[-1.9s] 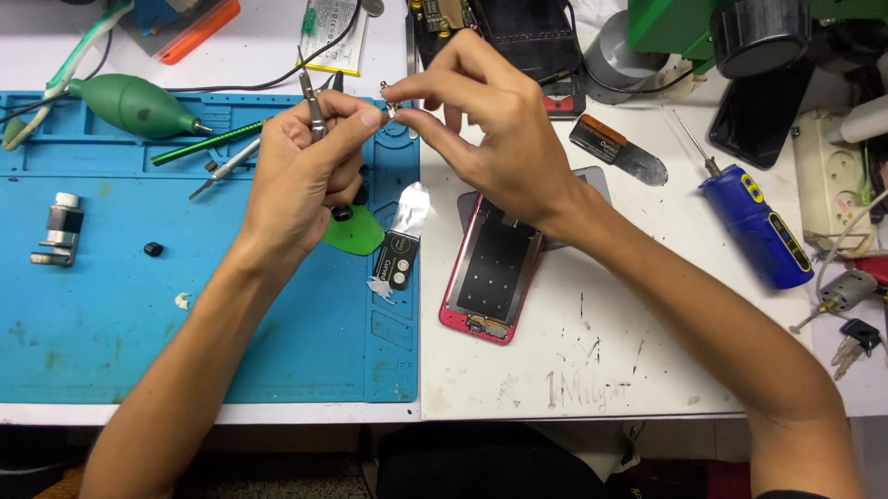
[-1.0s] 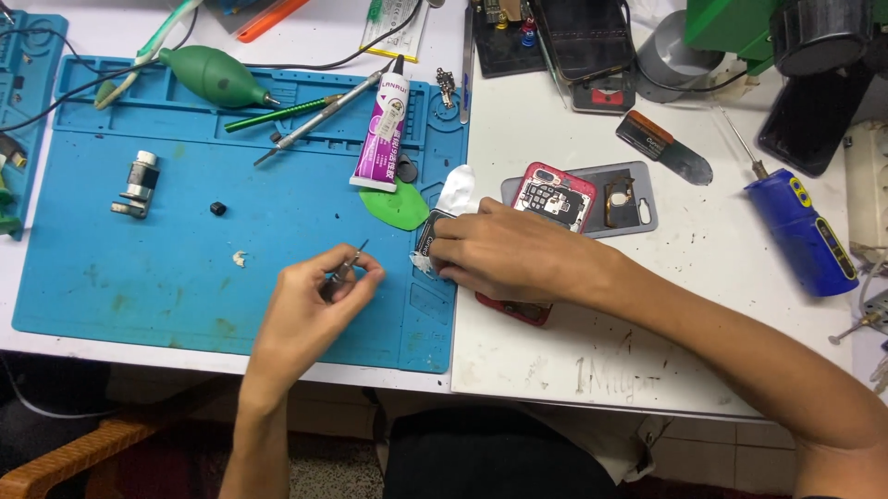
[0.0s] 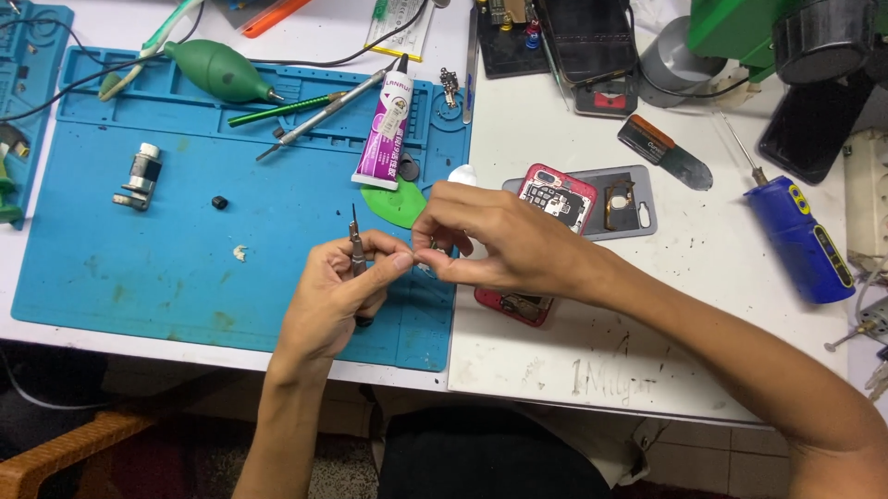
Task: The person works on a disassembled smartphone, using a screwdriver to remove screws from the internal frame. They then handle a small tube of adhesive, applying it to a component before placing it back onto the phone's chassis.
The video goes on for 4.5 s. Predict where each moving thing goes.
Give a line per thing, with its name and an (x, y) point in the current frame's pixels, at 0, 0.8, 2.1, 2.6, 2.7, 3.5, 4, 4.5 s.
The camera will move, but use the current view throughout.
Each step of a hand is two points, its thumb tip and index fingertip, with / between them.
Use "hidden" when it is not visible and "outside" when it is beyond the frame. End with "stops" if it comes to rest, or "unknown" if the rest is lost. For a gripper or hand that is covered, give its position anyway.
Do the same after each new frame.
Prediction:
silver precision screwdriver: (359, 263) (359, 251) (23, 97) (27, 94) (32, 91) (372, 100) (380, 123) (384, 132)
left hand: (408, 262)/(411, 260) (413, 246)/(415, 242) (83, 102)/(59, 117) (69, 102)/(67, 109) (79, 97)/(67, 108) (405, 94)/(394, 113) (417, 115)/(411, 130) (418, 125)/(414, 135)
right hand: (422, 255)/(422, 247) (420, 245)/(421, 230) (463, 163)/(452, 173) (480, 137)/(471, 146) (486, 121)/(475, 131) (449, 117)/(458, 108) (459, 113)/(465, 113) (451, 121)/(459, 114)

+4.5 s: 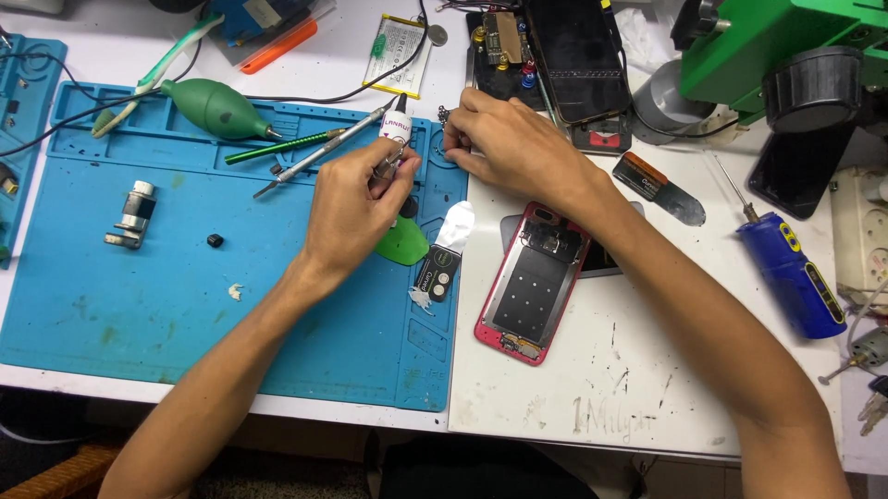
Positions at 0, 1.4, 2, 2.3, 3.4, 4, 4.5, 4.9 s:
silver precision screwdriver: (383, 171) (83, 80) (11, 125) (15, 114) (290, 143) (378, 197) (312, 147) (23, 120)
left hand: (417, 164)/(412, 173) (140, 84)/(133, 83) (84, 120)/(45, 148) (82, 89)/(52, 135) (326, 107)/(316, 113) (417, 165)/(409, 156) (322, 116)/(315, 112) (57, 129)/(47, 139)
right hand: (448, 156)/(456, 149) (428, 144)/(415, 146) (448, 143)/(451, 146) (434, 151)/(453, 139) (442, 130)/(447, 136) (420, 162)/(413, 157) (419, 152)/(390, 142) (459, 134)/(424, 112)

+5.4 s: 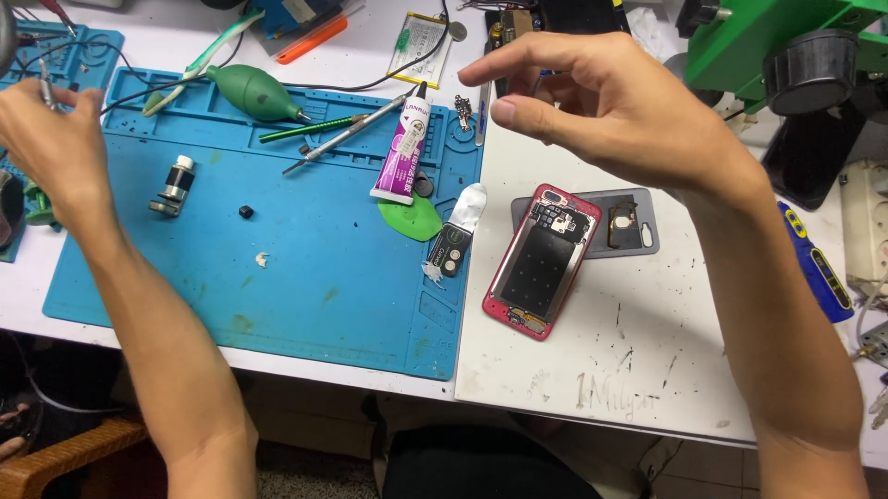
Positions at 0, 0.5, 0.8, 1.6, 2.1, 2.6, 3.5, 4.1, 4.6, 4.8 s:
silver precision screwdriver: (49, 97) (466, 123) (634, 166) (696, 199) (688, 202) (646, 223) (648, 228) (656, 237) (623, 262) (621, 263)
red opened smartphone: (542, 262) (542, 262) (542, 262) (547, 250) (488, 164) (483, 158) (526, 210) (527, 213) (543, 226) (548, 231)
left hand: (94, 82)/(80, 105) (482, 123)/(503, 115) (672, 185)/(662, 155) (584, 245)/(556, 217) (507, 129)/(489, 97) (504, 133)/(498, 112) (539, 188)/(545, 174) (548, 190)/(548, 180) (582, 232)/(583, 208) (589, 242)/(587, 219)
right hand: (490, 110)/(461, 88) (598, 207)/(585, 185) (650, 202)/(639, 191) (679, 201)/(679, 193) (673, 212)/(674, 201) (649, 237)/(643, 219) (657, 239)/(643, 225) (649, 251)/(636, 229) (631, 267)/(618, 253) (625, 267)/(610, 253)

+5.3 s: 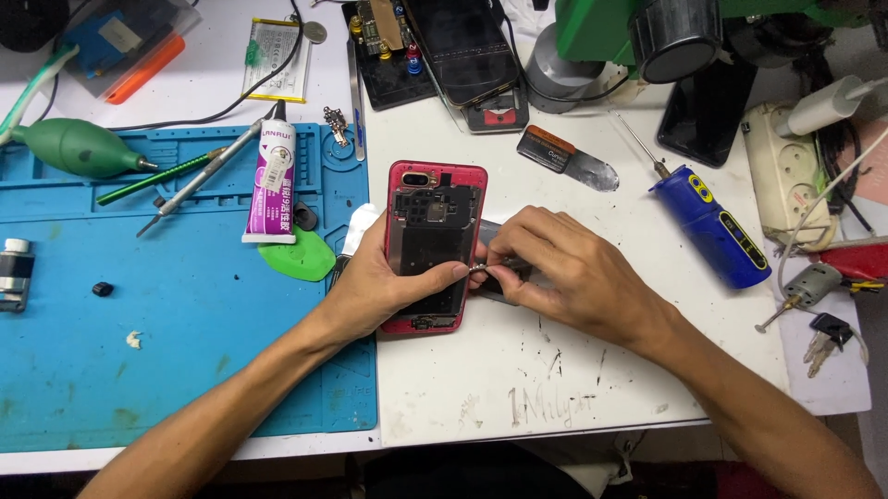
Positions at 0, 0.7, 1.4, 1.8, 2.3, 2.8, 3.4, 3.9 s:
silver precision screwdriver: (508, 270) (510, 276) (508, 278) (509, 284) (528, 290) (493, 286) (509, 249) (525, 236)
red opened smartphone: (431, 248) (427, 247) (425, 254) (419, 256) (435, 224) (411, 274) (413, 232) (410, 253)
left hand: (471, 272)/(468, 229) (472, 271)/(459, 220) (482, 276)/(464, 224) (465, 277)/(440, 205) (436, 268)/(434, 232) (438, 271)/(450, 246) (453, 241)/(437, 199) (385, 198)/(460, 227)
right hand: (495, 266)/(497, 262) (489, 281)/(490, 270) (498, 258)/(502, 251) (163, 188)/(177, 178) outside outside (516, 264)/(511, 238) (519, 245)/(510, 226)

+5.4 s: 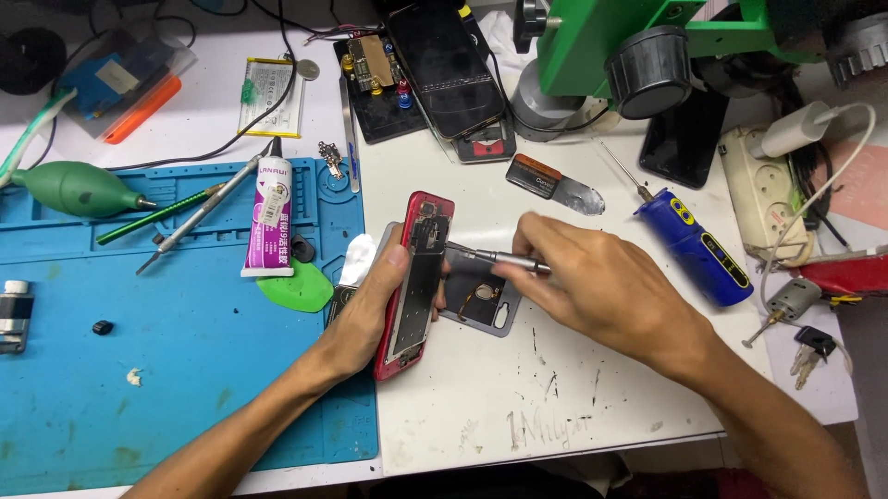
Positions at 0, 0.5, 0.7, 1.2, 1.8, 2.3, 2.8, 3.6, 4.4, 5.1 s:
silver precision screwdriver: (513, 259) (501, 257) (517, 262) (511, 257) (548, 258) (528, 232) (539, 252) (534, 238) stops
red opened smartphone: (415, 286) (417, 284) (418, 284) (413, 279) (392, 263) (392, 259) (399, 269) (412, 281) (424, 291) (408, 277)
left hand: (402, 248)/(448, 267) (405, 250)/(452, 267) (405, 249)/(451, 269) (392, 241)/(453, 267) (355, 221)/(441, 250) (351, 220)/(443, 239) (360, 216)/(454, 245) (388, 230)/(456, 270) (421, 259)/(458, 244) (389, 236)/(451, 265)
right hand: (509, 272)/(538, 260) (505, 277)/(524, 248) (510, 286)/(524, 238) (516, 275)/(526, 257) (541, 268)/(500, 227) (532, 234)/(520, 232) (509, 254)/(544, 276) (525, 241)/(511, 226) (521, 274)/(546, 230) (528, 261)/(535, 238)

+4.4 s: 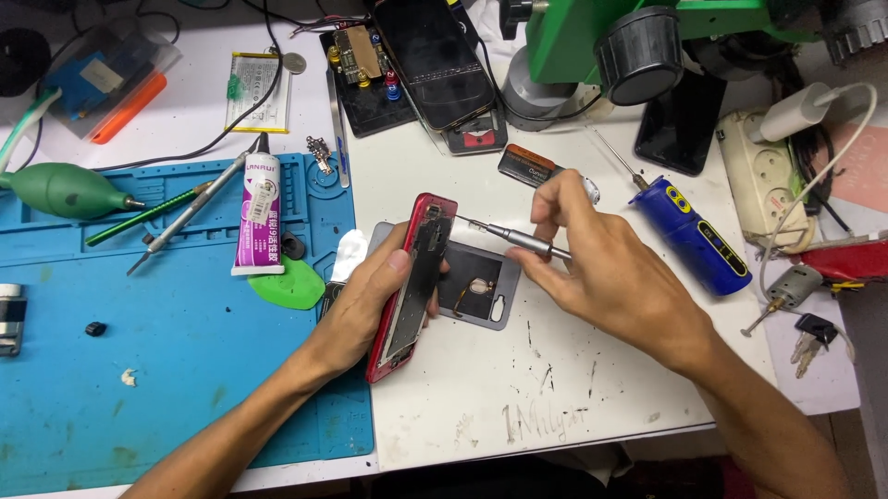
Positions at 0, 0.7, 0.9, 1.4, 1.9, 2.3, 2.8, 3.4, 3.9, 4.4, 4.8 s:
silver precision screwdriver: (522, 240) (526, 237) (531, 241) (539, 238) (520, 215) (510, 233) (515, 238) (517, 238) (528, 235) (539, 232) (523, 220)
red opened smartphone: (412, 287) (396, 273) (388, 264) (389, 265) (390, 268) (396, 278) (405, 284) (405, 283) (395, 270) stops
left hand: (407, 254)/(447, 238) (375, 231)/(441, 260) (359, 223)/(432, 248) (361, 225)/(426, 234) (363, 225)/(431, 236) (377, 235)/(438, 245) (402, 246)/(440, 244) (403, 243)/(442, 247) (380, 225)/(435, 255) (372, 226)/(438, 242) (374, 231)/(438, 256)
right hand: (511, 267)/(535, 222) (519, 254)/(525, 231) (519, 255)/(496, 221) (530, 250)/(527, 223) (510, 230)/(504, 207) (496, 246)/(484, 215) (507, 252)/(533, 244) (513, 246)/(533, 234) (528, 254)/(502, 209) (542, 243)/(504, 209) (519, 235)/(509, 206)

